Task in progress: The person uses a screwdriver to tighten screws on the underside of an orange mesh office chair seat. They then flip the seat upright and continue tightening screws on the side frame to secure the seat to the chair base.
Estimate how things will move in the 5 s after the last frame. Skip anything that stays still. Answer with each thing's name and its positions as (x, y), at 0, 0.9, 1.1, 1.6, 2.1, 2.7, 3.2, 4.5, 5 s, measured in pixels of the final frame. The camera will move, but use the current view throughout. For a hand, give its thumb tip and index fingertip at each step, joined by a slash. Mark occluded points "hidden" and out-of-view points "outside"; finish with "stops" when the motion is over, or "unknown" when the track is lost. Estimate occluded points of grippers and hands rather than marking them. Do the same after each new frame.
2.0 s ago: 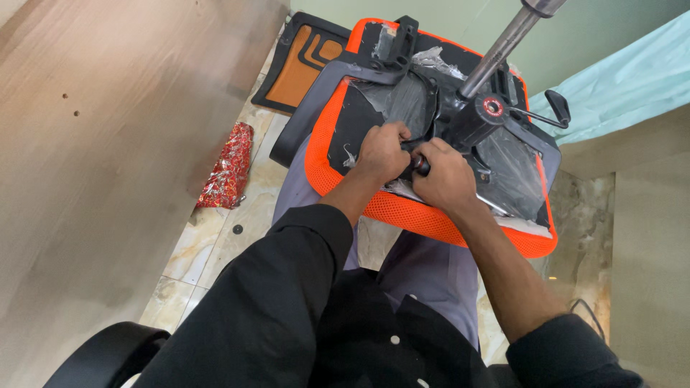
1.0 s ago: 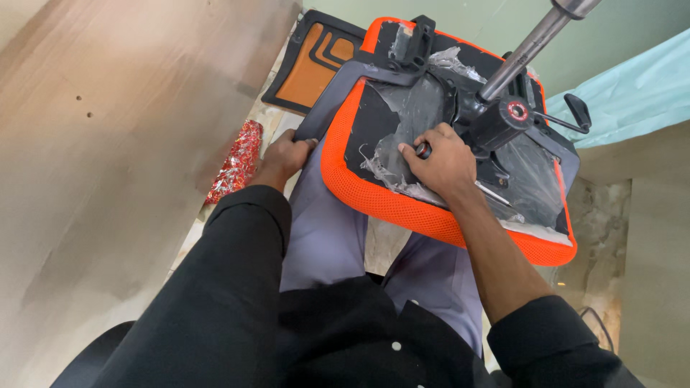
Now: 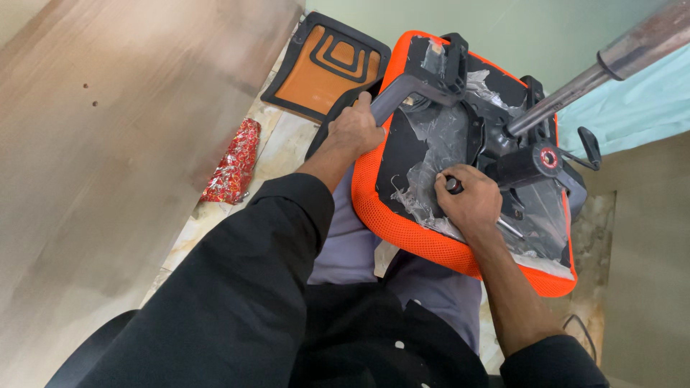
red and black screwdriver: (453, 185) (454, 189) (452, 189) (452, 187) (514, 112) (521, 76) (520, 80) (516, 70) (513, 69)
left hand: (380, 130)/(366, 100) (383, 121)/(366, 102) (387, 129)/(361, 108) (421, 69)/(402, 58) (416, 95)/(426, 78) (427, 98)/(434, 84) (428, 93)/(434, 83) (431, 91)/(428, 87) (434, 90)/(428, 83)
right hand: (440, 176)/(444, 170) (441, 176)/(445, 173) (438, 177)/(443, 171) (438, 177)/(443, 172) (504, 103)/(523, 76) (552, 50)/(582, 50) (551, 58)/(576, 58) (537, 49)/(568, 41) (525, 45)/(562, 47)

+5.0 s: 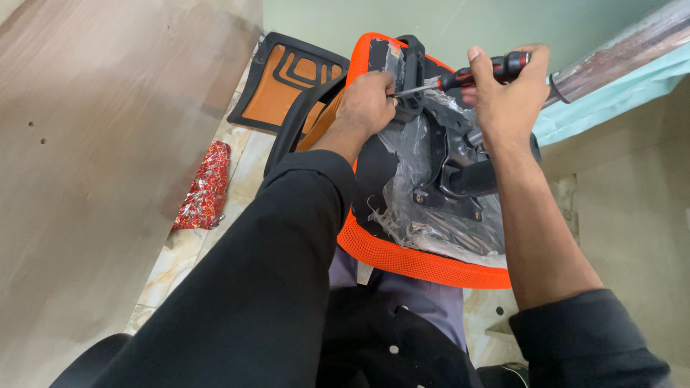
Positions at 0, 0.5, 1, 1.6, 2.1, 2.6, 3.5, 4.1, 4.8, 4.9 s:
orange mesh office chair: (423, 154) (425, 152) (420, 150) (424, 144) (423, 144) (422, 144) (417, 154) (414, 155) (366, 158) (362, 157)
red and black screwdriver: (464, 78) (496, 115) (460, 162) (555, 169) (532, 122) (535, 155) (527, 202) (533, 205) (492, 208) (494, 207)
left hand: (393, 101)/(387, 95) (388, 110)/(392, 89) (359, 121)/(358, 83) (359, 119)/(348, 93) (360, 116)/(351, 94) (368, 137)/(353, 120) (362, 170)/(370, 150) (362, 177)/(362, 161) (366, 199)/(365, 173) (364, 200)/(361, 180)
right hand: (472, 55)/(506, 54) (521, 80)/(540, 72) (444, 163)/(467, 143) (522, 140)/(555, 149) (503, 117)/(534, 120) (492, 143)/(520, 154) (482, 173)/(515, 145) (495, 172)/(510, 149) (490, 162)/(495, 165) (491, 165)/(487, 164)

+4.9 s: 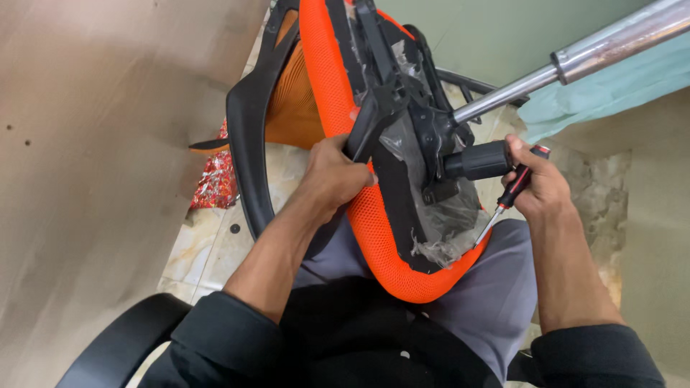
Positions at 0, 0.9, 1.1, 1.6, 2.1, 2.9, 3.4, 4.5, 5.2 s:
orange mesh office chair: (372, 129) (385, 111) (388, 107) (385, 112) (385, 111) (373, 112) (379, 111) (393, 131) (386, 134)
red and black screwdriver: (511, 192) (482, 198) (479, 195) (458, 200) (437, 208) (443, 170) (444, 130) (440, 133) (440, 134)
left hand: (369, 177)/(368, 155) (421, 150)/(414, 137) (427, 142)/(414, 130) (419, 147)/(408, 138) (407, 143)/(401, 141) (414, 145)/(406, 143) (416, 163)/(404, 153) (372, 85)/(342, 75) (372, 116)/(343, 120)
right hand: (513, 146)/(510, 145) (495, 171)/(495, 166) (491, 169)/(493, 166) (469, 174)/(467, 168) (446, 188)/(446, 190) (439, 142)/(439, 139) (434, 80)/(438, 101) (428, 141)/(427, 141) (440, 102)/(427, 113)

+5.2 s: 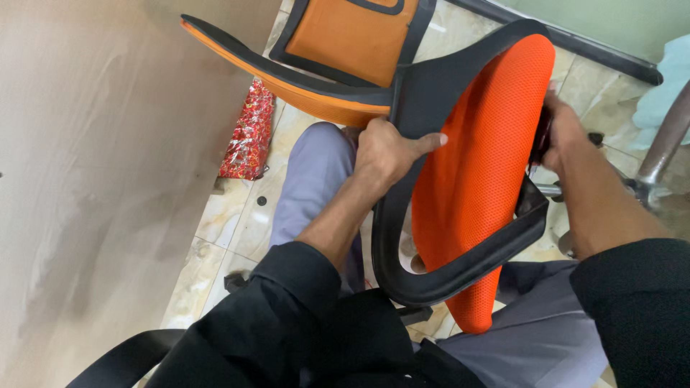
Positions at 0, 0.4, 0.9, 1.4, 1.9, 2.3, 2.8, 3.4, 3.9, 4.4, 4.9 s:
orange mesh office chair: (458, 145) (458, 133) (503, 121) (476, 105) (483, 120) (472, 120) (472, 117) (485, 107) (486, 106) (486, 101) (477, 102)
red and black screwdriver: (541, 135) (559, 155) (586, 186) (549, 209) (563, 226) (567, 200) hidden hidden hidden hidden (497, 234)
left hand: (443, 142)/(396, 135) (435, 147)/(401, 128) (429, 185)/(405, 149) (396, 187)/(376, 170) (444, 183)/(461, 163) (436, 191)/(462, 162) (442, 199)/(459, 166) (467, 191)/(466, 145) (468, 187)/(467, 140) (468, 186)/(467, 144) (457, 185)/(462, 140)
right hand: (550, 85)/(524, 100) (558, 51)/(528, 50) (658, 140)/(603, 116) (595, 173)/(562, 160) (565, 185)/(554, 179) (546, 182)/(545, 176) (558, 179)/(550, 179) (500, 226)/(495, 221) (494, 221)/(490, 216) (508, 217)/(506, 217) (517, 214)/(519, 206)

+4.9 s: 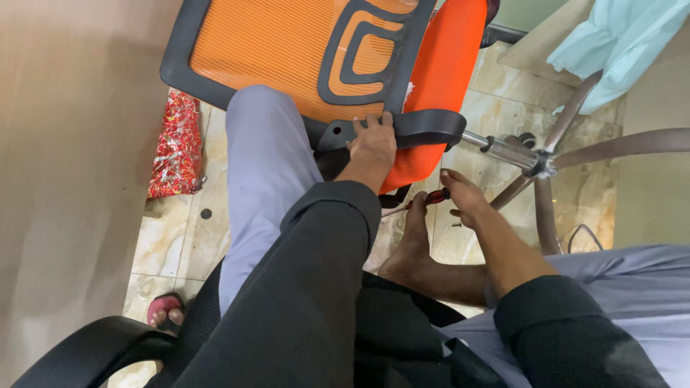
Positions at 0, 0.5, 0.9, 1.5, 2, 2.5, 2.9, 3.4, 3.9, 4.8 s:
orange mesh office chair: (390, 78) (394, 74) (389, 87) (398, 93) (403, 92) (395, 92) (389, 100) (394, 99) (383, 117) (389, 113)
red and black screwdriver: (431, 198) (455, 171) (507, 118) (477, 125) (492, 121) (474, 115) (451, 123) (454, 127) (457, 115) (402, 164)
left hand: (387, 152)/(385, 113) (384, 149)/(389, 112) (398, 158)/(381, 132) (429, 157)/(437, 137) (434, 164)/(433, 135) (375, 169)/(386, 137) (373, 171)/(381, 150) (365, 176)/(387, 150) (355, 190)/(372, 177) (370, 194)/(373, 186)
right hand: (443, 175)/(444, 172) (474, 160)/(482, 153) (546, 81)/(552, 72) (492, 100)/(505, 85) (514, 92)/(526, 79) (494, 80)/(507, 62) (460, 95)/(469, 78) (471, 104)/(480, 87) (478, 90)/(489, 71) (384, 142)/(410, 123)

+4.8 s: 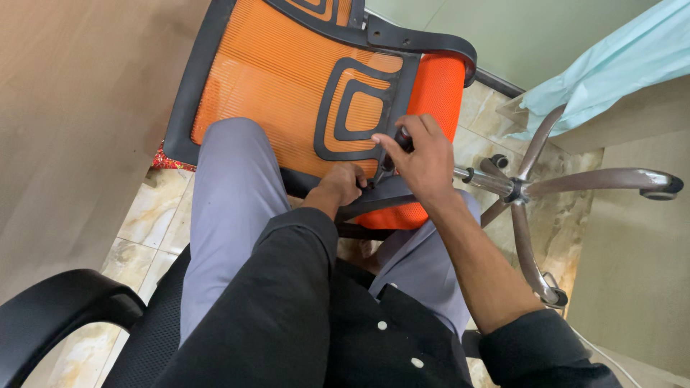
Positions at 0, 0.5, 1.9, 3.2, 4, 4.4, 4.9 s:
left hand: (358, 193)/(362, 186) (367, 190)/(366, 179) (373, 176)/(371, 166) (372, 176)/(376, 165) (347, 196)/(367, 175) (381, 183)/(382, 172) (379, 179)/(373, 164)
right hand: (374, 140)/(399, 125) (373, 166)/(386, 140) (368, 149)/(394, 143) (368, 146)/(398, 151) (370, 156)/(392, 152) stops

